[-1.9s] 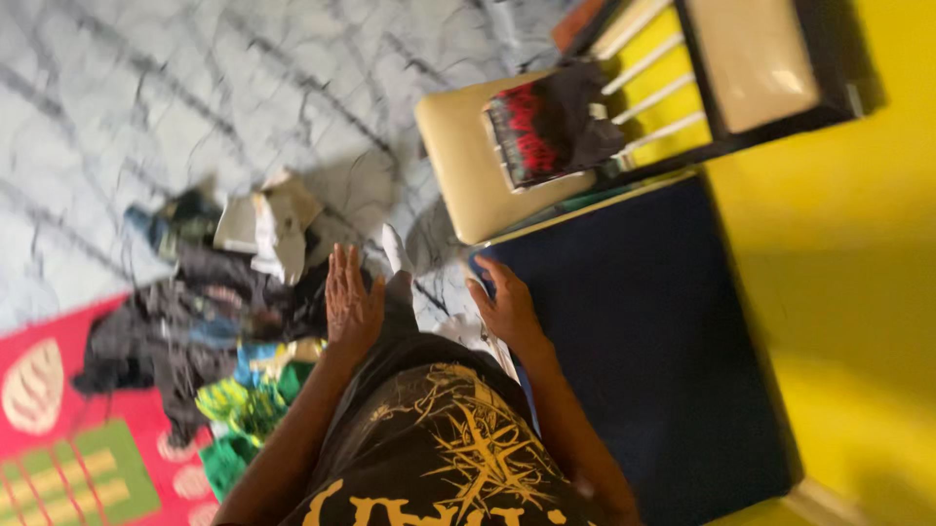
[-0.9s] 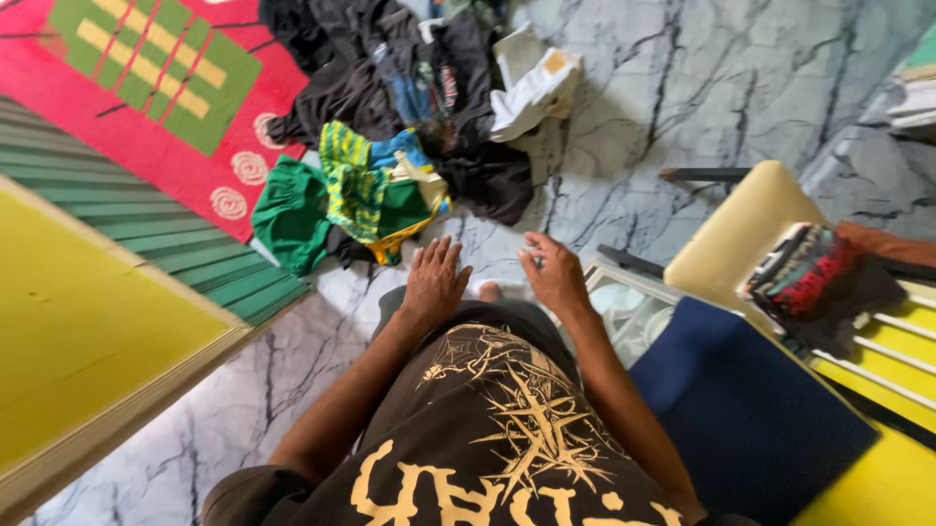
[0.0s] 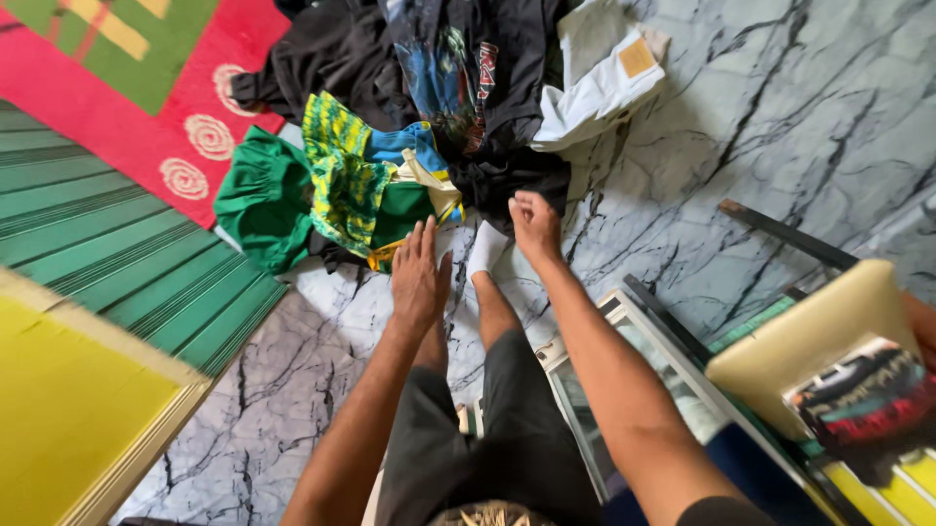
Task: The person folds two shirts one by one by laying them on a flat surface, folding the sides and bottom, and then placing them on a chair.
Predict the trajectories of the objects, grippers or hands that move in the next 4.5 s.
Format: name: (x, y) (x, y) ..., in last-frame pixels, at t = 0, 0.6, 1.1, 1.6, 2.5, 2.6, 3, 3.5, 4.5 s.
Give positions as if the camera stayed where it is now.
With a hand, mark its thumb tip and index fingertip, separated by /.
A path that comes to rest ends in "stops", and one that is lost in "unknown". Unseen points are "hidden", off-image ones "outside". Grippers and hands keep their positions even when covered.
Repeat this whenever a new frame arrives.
black Iron Maiden graphic T-shirt: (468, 76) (468, 76) (482, 79) (504, 147) outside outside outside outside outside
left hand: (450, 255)/(428, 217) (486, 168)/(467, 139) (498, 174)/(470, 132) (459, 239)/(453, 207) outside outside outside outside outside
right hand: (512, 202)/(518, 196) (510, 126)/(526, 111) (509, 121)/(520, 136) (562, 270)/(579, 231) outside outside outside outside outside

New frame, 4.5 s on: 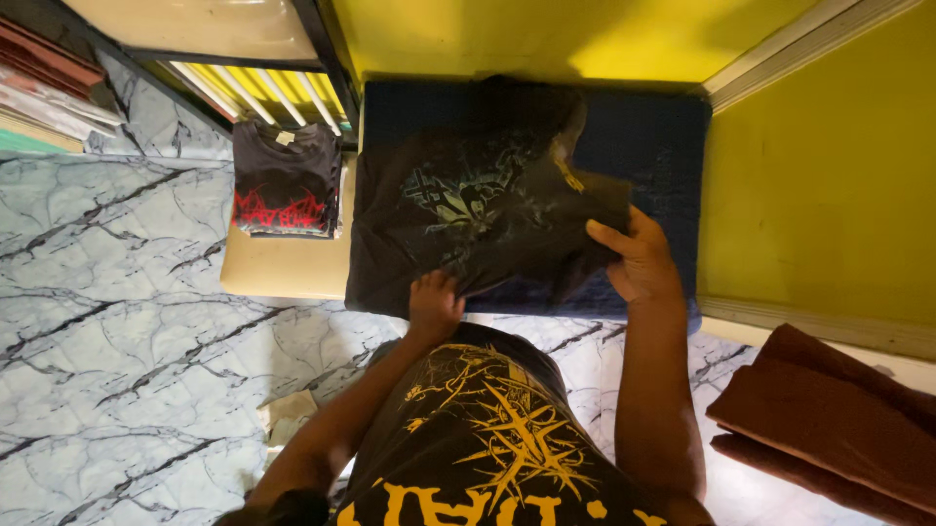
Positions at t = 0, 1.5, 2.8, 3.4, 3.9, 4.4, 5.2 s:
black Iron Maiden graphic T-shirt: (475, 197) (573, 160) (520, 193) (520, 193) (520, 193) (518, 195) (524, 201)
left hand: (462, 300)/(454, 279) (368, 254)/(368, 224) (395, 293)/(395, 261) (434, 292)/(412, 247) (435, 291)/(412, 246) (454, 318)/(442, 279) (373, 302)/(378, 280)
right hand: (594, 223)/(594, 196) (736, 257)/(737, 247) (613, 265)/(660, 243) (589, 282)/(636, 260) (622, 288)/(653, 289) (642, 280)/(661, 293) (660, 330)/(669, 326)

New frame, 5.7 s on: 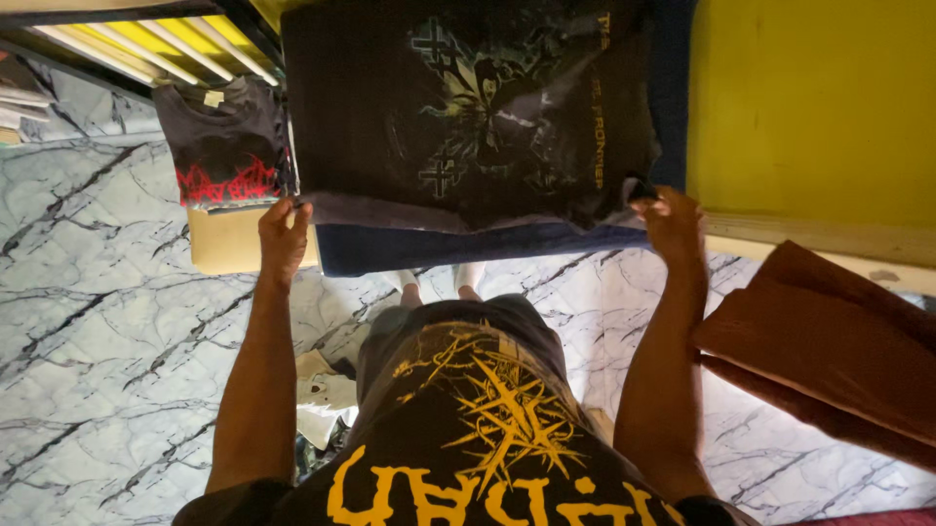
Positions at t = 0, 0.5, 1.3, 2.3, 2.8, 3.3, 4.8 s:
black Iron Maiden graphic T-shirt: (471, 114) (469, 83) (487, 104) (486, 110) (486, 110) (486, 110) (479, 115)
left hand: (310, 207)/(306, 207) (292, 132)/(289, 138) (315, 211)/(308, 212) (413, 230)/(362, 196) (385, 196)/(355, 164) (395, 220)/(361, 175) (567, 100)/(543, 67)
right hand: (642, 209)/(645, 188) (642, 86)/(675, 72) (691, 151)/(696, 164) (538, 210)/(560, 168) (580, 184)/(613, 153) (486, 163)/(525, 120) (629, 44)/(636, 21)

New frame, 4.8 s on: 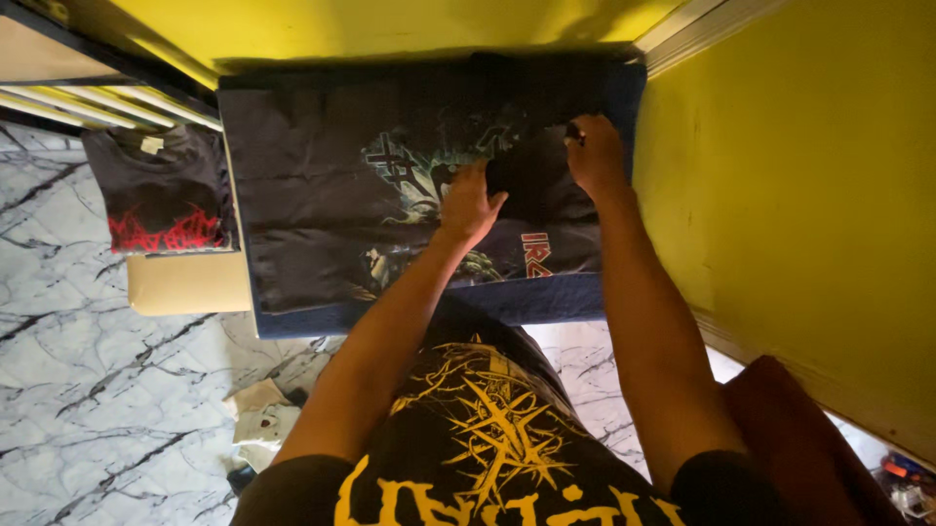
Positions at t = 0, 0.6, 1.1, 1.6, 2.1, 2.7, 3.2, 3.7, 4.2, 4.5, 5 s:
black Iron Maiden graphic T-shirt: (424, 190) (428, 184) (424, 183) (421, 185) (429, 178) (432, 175) (427, 194) (434, 220) stops
left hand: (506, 191)/(483, 157) (506, 196)/(505, 185) (497, 255)/(506, 236) (437, 213)/(431, 184) (306, 193)/(275, 164) (265, 127)/(252, 80) (249, 148)/(239, 144) (247, 223)/(244, 210) (257, 258)/(257, 245) (336, 261)/(327, 234) (533, 259)/(543, 227)
right hand: (569, 139)/(576, 119) (600, 164)/(603, 152) (596, 245)/(595, 225) (578, 144)/(592, 128) (572, 50)/(588, 45) (566, 47)/(568, 43) (625, 74)/(626, 59) (647, 217)/(639, 211) (596, 253)/(592, 245) (554, 264)/(581, 227) (583, 268)/(576, 254)

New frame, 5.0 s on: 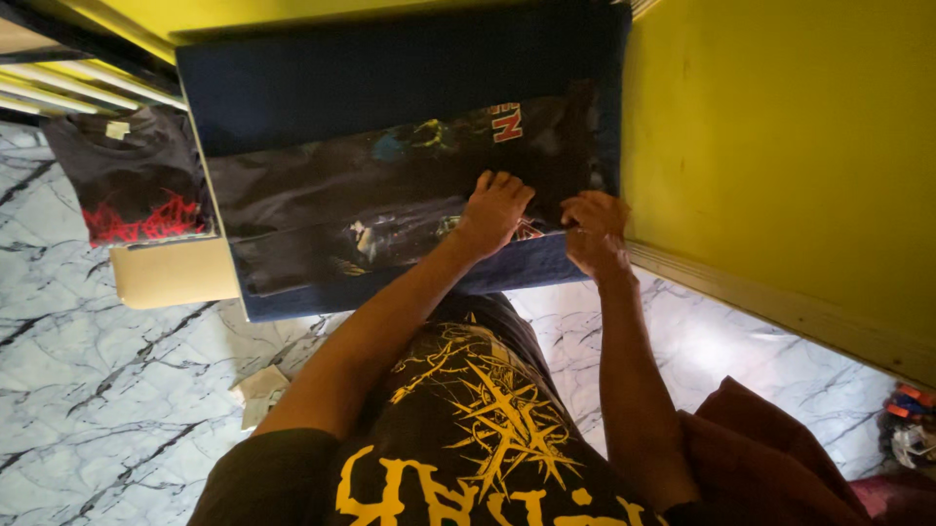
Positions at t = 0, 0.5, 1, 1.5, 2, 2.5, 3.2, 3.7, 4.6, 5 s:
left hand: (523, 221)/(531, 187) (514, 217)/(516, 201) (494, 170)/(477, 152) (436, 122)/(430, 113) (414, 172)/(389, 135) (278, 227)/(234, 203) (269, 209)/(247, 170) (232, 181)/(209, 154) (206, 188)/(225, 186) (191, 196)/(215, 185)
right hand: (575, 226)/(567, 213) (580, 214)/(574, 196) (592, 129)/(602, 132) (593, 74)/(597, 91) (516, 146)/(559, 104) (496, 180)/(530, 146) (369, 218)/(407, 174) (324, 265)/(339, 219) (252, 306)/(242, 284) (258, 289)/(253, 274)

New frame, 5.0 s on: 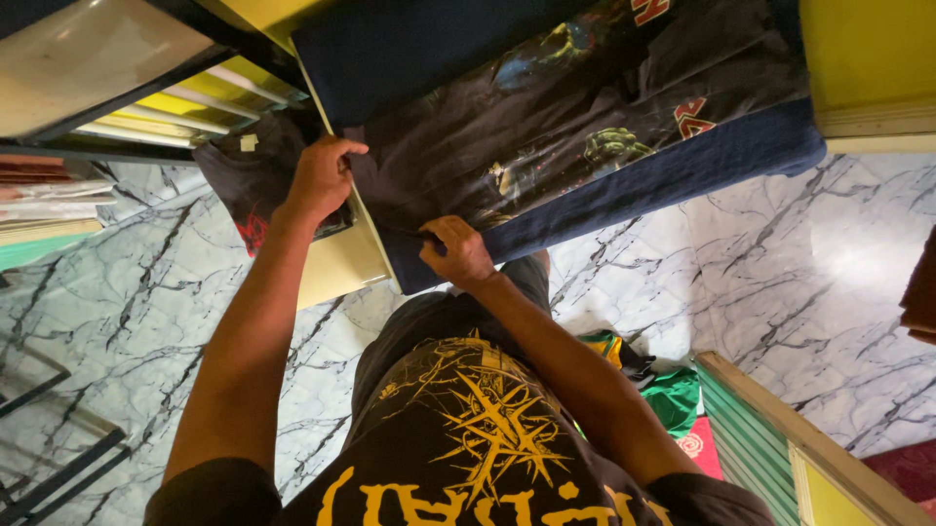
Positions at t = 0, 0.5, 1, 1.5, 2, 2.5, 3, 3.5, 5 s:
black Iron Maiden graphic T-shirt: (563, 120) (606, 88) (632, 79) (631, 85) (626, 91) (627, 88) (575, 113) (579, 109) (577, 104)
left hand: (342, 167)/(362, 149) (420, 93)/(411, 73) (580, 19)/(581, 17) (578, 23)/(582, 36) (537, 54)/(506, 46) (474, 66)/(476, 40) (420, 98)/(417, 83) (498, 83)/(483, 61) (411, 105)/(402, 108)
right hand: (425, 245)/(420, 228) (498, 215)/(500, 197) (615, 153)/(618, 146) (617, 166)/(622, 153) (601, 160)/(637, 159) (514, 212)/(543, 211) (470, 236)/(491, 235) (532, 192)/(564, 178) (465, 228)/(470, 222)

